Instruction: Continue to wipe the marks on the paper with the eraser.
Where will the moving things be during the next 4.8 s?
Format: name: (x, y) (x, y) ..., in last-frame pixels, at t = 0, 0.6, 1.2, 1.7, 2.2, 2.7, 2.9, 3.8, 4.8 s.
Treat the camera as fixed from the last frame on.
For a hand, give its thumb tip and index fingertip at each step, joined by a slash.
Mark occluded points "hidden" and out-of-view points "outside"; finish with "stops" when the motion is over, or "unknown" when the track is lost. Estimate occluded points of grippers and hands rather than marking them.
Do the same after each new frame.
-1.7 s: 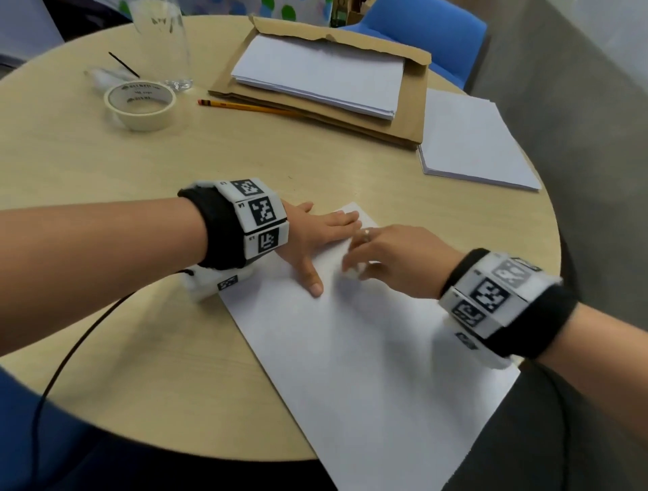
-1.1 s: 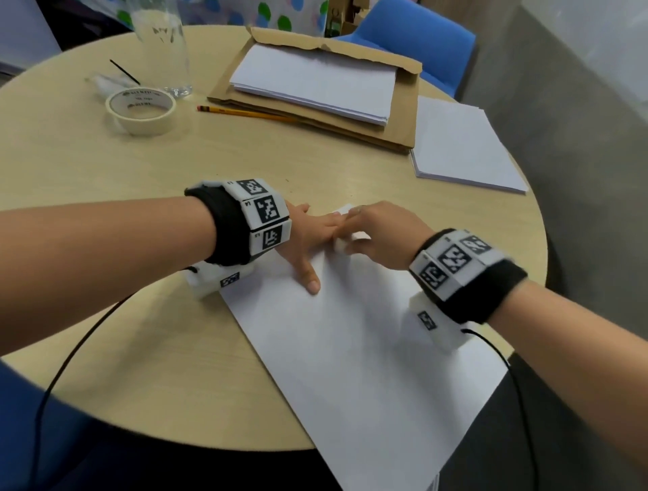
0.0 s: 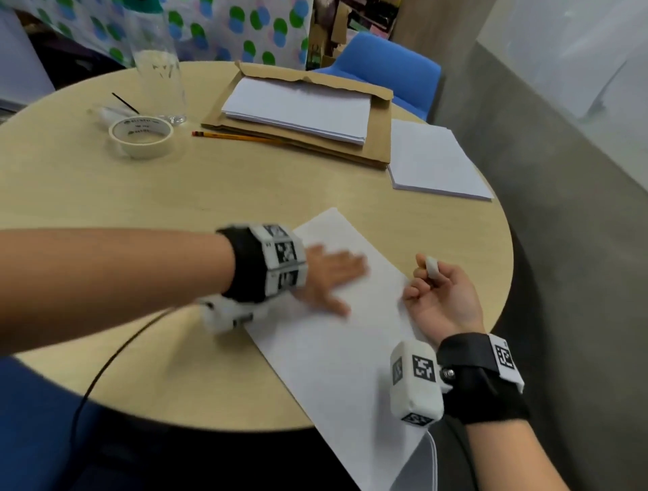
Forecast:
small white eraser: (433, 269) (429, 266) (437, 267) (325, 247) (298, 270) (301, 263) (300, 264) (279, 298) (287, 296)
single white paper sheet: (346, 332) (346, 332) (337, 313) (337, 296) (331, 291) stops
left hand: (349, 309)/(360, 262) (299, 221)/(281, 181) (318, 242)/(312, 195) (284, 283)/(321, 242) (276, 282)/(327, 236) stops
right hand: (431, 267)/(417, 257) (428, 265)/(418, 257) (434, 268)/(432, 265) (327, 245)/(323, 245) (299, 268)/(302, 275) (301, 261)/(303, 265) (300, 264)/(303, 267) (279, 302)/(284, 303) (287, 292)/(300, 305)

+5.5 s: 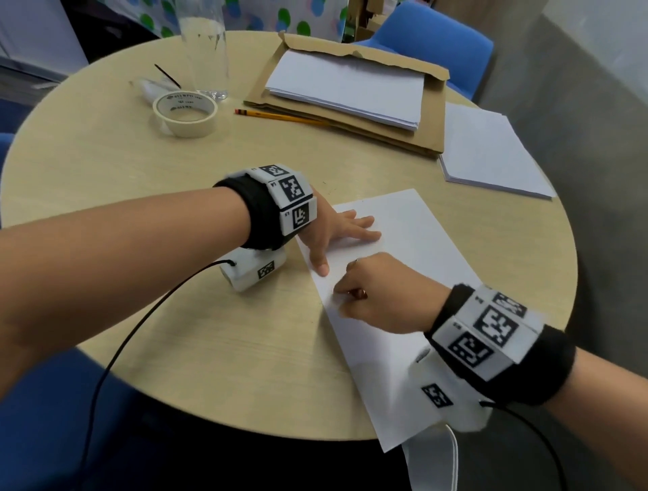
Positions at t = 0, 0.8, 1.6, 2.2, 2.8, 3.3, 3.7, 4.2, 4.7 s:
small white eraser: (341, 299) (358, 310) (355, 316) (359, 262) (367, 310) (363, 258) (363, 253) (367, 281) (374, 306)
left hand: (322, 277)/(376, 229) (344, 250)/(376, 232) (343, 252)/(377, 233) (347, 261)/(375, 233) stops
right hand: (338, 298)/(351, 317) (354, 310)/(348, 309) (353, 315)/(350, 311) (354, 260)/(366, 267) (363, 305)/(362, 305) (357, 259)/(365, 260) (359, 249)/(358, 250) (368, 278)/(370, 280) (371, 305)/(372, 306)

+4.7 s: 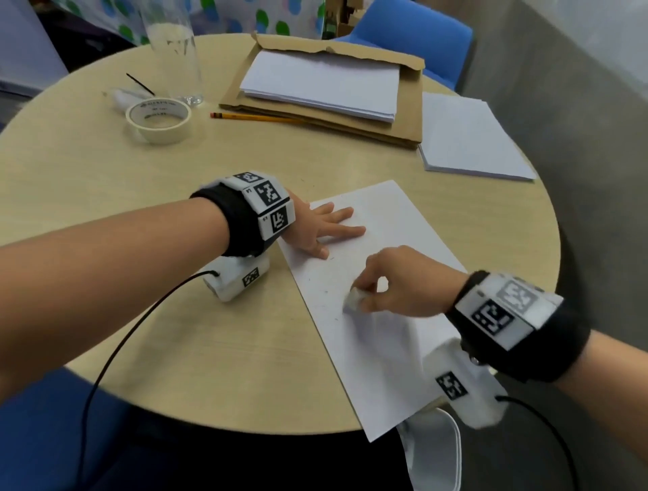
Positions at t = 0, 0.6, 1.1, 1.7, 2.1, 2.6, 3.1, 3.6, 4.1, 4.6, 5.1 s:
small white eraser: (354, 299) (353, 275) (360, 295) (376, 242) (428, 225) (428, 225) (429, 226) (379, 230) (376, 239) (361, 259) (362, 279)
left hand: (327, 254)/(359, 225) (326, 255)/(358, 225) (327, 254)/(358, 224) (327, 246)/(360, 223) (348, 410)/(384, 350) (358, 348)/(384, 314) (353, 294)/(371, 262) (352, 287)/(368, 217) (346, 292)/(366, 214) (347, 294)/(370, 215) (349, 297)/(374, 217)
right hand: (351, 298)/(353, 299) (349, 271)/(358, 278) (356, 293)/(361, 297) (373, 241)/(369, 246) (441, 223)/(419, 219) (443, 224)/(418, 220) (444, 223)/(418, 221) (376, 230)/(376, 233) (374, 240)/(378, 242) (358, 261)/(367, 266) (362, 281)/(370, 281)

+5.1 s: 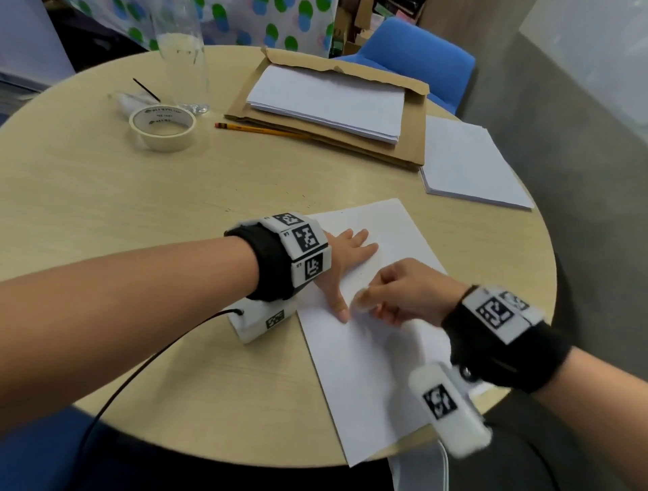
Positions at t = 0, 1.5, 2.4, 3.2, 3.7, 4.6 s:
small white eraser: (359, 302) (374, 302) (379, 285) (372, 299) (353, 314) (351, 330)
left hand: (345, 319)/(374, 238) (352, 325)/(381, 240) (351, 325)/(381, 240) (362, 316)/(379, 247) (336, 327)/(372, 242) (330, 331)/(371, 241)
right hand: (359, 304)/(368, 304) (369, 298)/(374, 298) (373, 285)/(377, 283) (365, 301)/(372, 303) (346, 318)/(355, 321) (349, 330)/(356, 331)

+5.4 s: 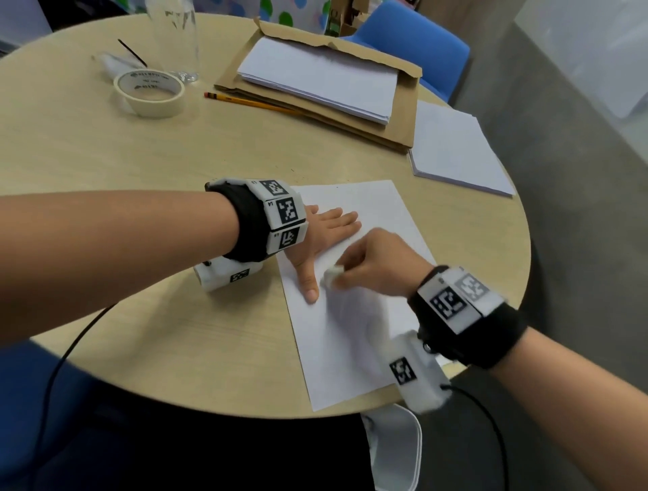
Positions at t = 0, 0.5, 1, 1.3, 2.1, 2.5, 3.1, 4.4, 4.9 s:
small white eraser: (333, 275) (391, 225) (435, 237) (441, 238) (438, 242) (436, 239) (430, 239) (338, 284) (358, 279)
left hand: (314, 300)/(357, 216) (321, 282)/(357, 219) (335, 281)/(341, 240) (370, 343)/(390, 303) (288, 219)/(279, 171) (293, 238)/(300, 196) (319, 254)/(327, 194) (322, 318)/(365, 242) (319, 318)/(369, 242)
right hand: (331, 280)/(344, 283) (388, 230)/(385, 229) (444, 238)/(426, 238) (450, 237)/(431, 239) (444, 244)/(429, 241) (441, 240)/(426, 239) (428, 233)/(422, 238) (342, 289)/(348, 291) (357, 280)/(361, 282)

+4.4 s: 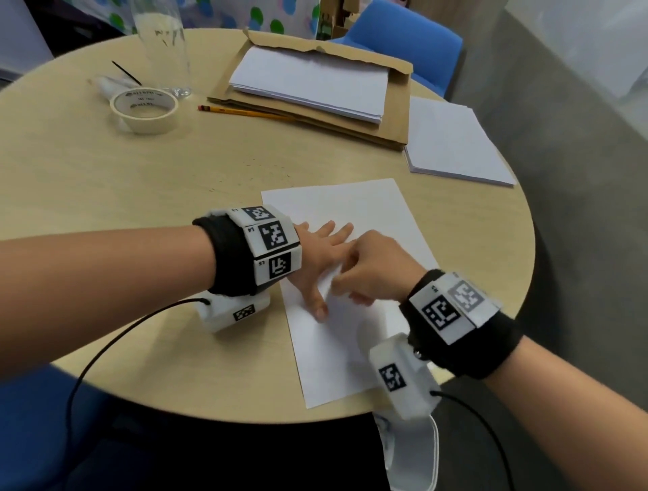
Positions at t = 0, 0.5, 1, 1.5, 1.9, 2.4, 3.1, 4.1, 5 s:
small white eraser: (337, 286) (357, 280) (361, 271) (350, 306) (361, 311) (341, 278) (378, 253) (348, 254) (357, 239)
single white paper sheet: (352, 283) (354, 284) (355, 285) (356, 286) (358, 286) (358, 287) (349, 256) (344, 256) (342, 256)
left hand: (323, 321)/(364, 242) (321, 321)/(367, 243) (320, 321)/(370, 242) (319, 321)/(369, 240) (321, 320)/(366, 237) (325, 318)/(362, 250) (306, 272)/(355, 220) (322, 297)/(355, 215) (322, 298)/(354, 209)
right hand: (341, 291)/(347, 292) (356, 281)/(360, 283) (362, 276)/(365, 275) (351, 313)/(356, 313) (360, 312)/(351, 312) (340, 283)/(327, 281) (373, 252)/(374, 258) (343, 253)/(352, 256) (348, 239)/(356, 241)

